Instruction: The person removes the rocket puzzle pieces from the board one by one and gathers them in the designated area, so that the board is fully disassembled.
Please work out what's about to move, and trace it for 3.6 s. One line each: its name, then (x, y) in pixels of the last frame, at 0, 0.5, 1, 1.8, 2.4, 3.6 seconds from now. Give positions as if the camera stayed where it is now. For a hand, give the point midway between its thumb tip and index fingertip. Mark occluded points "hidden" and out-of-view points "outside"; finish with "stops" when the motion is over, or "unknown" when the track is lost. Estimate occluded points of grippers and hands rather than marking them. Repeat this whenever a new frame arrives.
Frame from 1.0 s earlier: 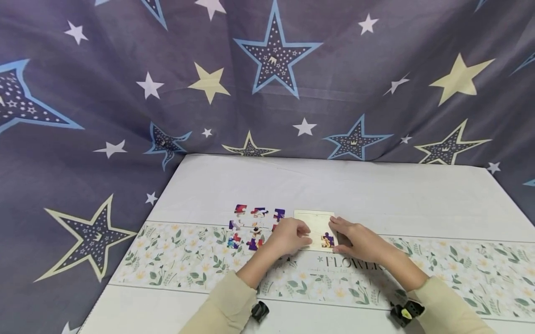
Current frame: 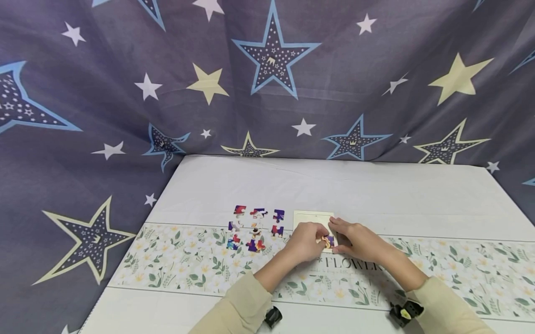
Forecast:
purple and orange puzzle piece: (329, 241) (329, 240) (328, 240) (327, 242) (309, 241) (277, 248)
left hand: (321, 238) (320, 236) (319, 235) (318, 235) (299, 234) (267, 241)

